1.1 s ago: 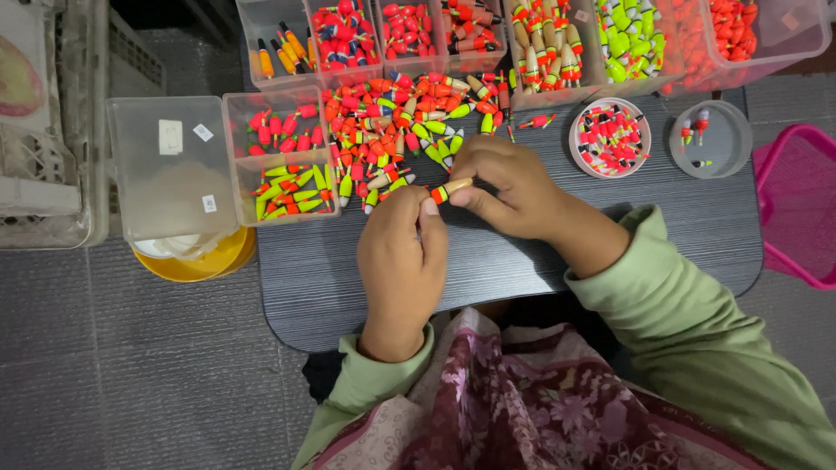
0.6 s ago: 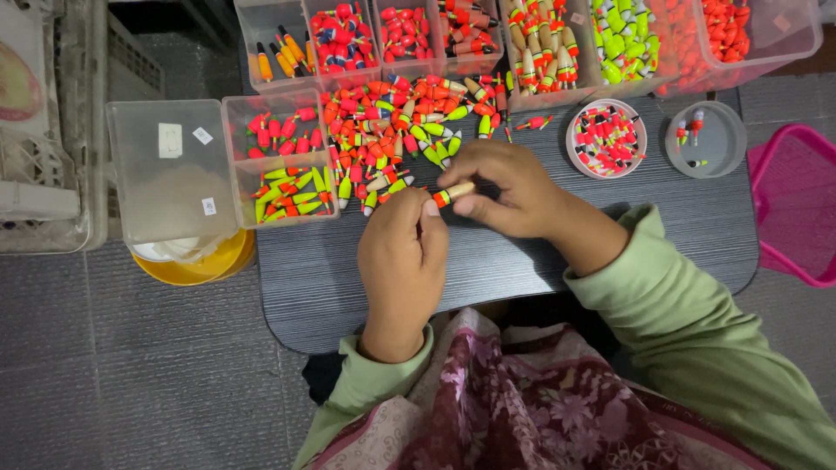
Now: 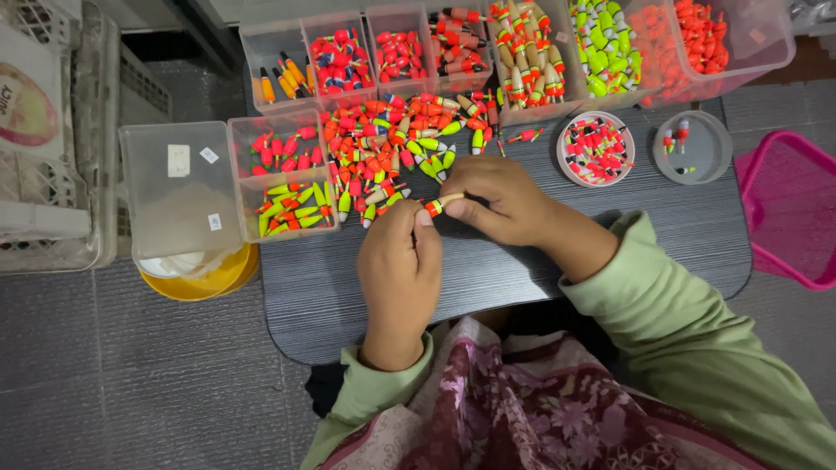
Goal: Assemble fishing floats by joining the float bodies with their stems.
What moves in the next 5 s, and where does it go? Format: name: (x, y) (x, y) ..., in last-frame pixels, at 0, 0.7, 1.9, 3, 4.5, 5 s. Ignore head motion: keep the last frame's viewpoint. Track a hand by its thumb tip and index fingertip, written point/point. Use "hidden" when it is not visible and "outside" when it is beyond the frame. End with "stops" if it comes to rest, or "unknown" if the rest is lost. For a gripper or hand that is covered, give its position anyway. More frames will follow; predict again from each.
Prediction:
left hand: (416, 214)/(429, 225) (387, 228)/(393, 241) (406, 132)/(407, 145) (405, 127)/(396, 133) (425, 113)/(429, 112) (426, 119)/(429, 103)
right hand: (443, 205)/(432, 201) (397, 206)/(395, 209) (430, 125)/(426, 121) (417, 129)/(420, 118) (442, 100)/(449, 123) (444, 96)/(451, 125)

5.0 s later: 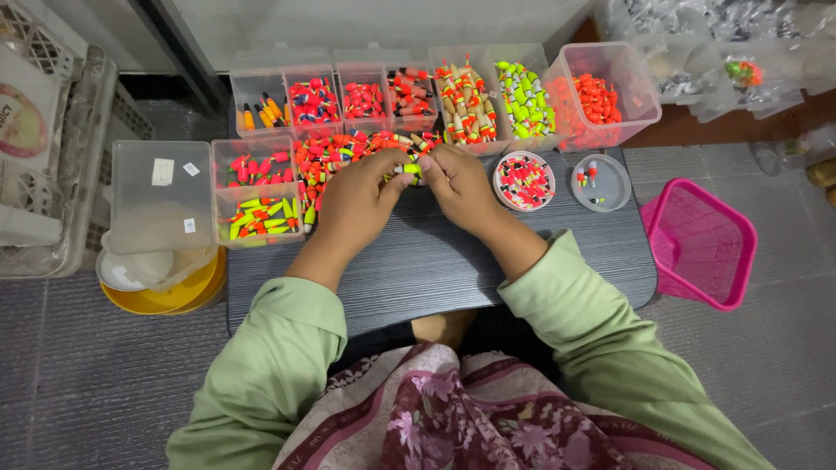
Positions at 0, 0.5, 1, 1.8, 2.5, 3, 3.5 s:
right hand: (422, 158)/(427, 180) (421, 159)/(426, 180) (422, 160)/(427, 179) (425, 158)/(429, 178) (426, 157)/(429, 179) (426, 160)/(429, 182) (438, 148)/(438, 164)

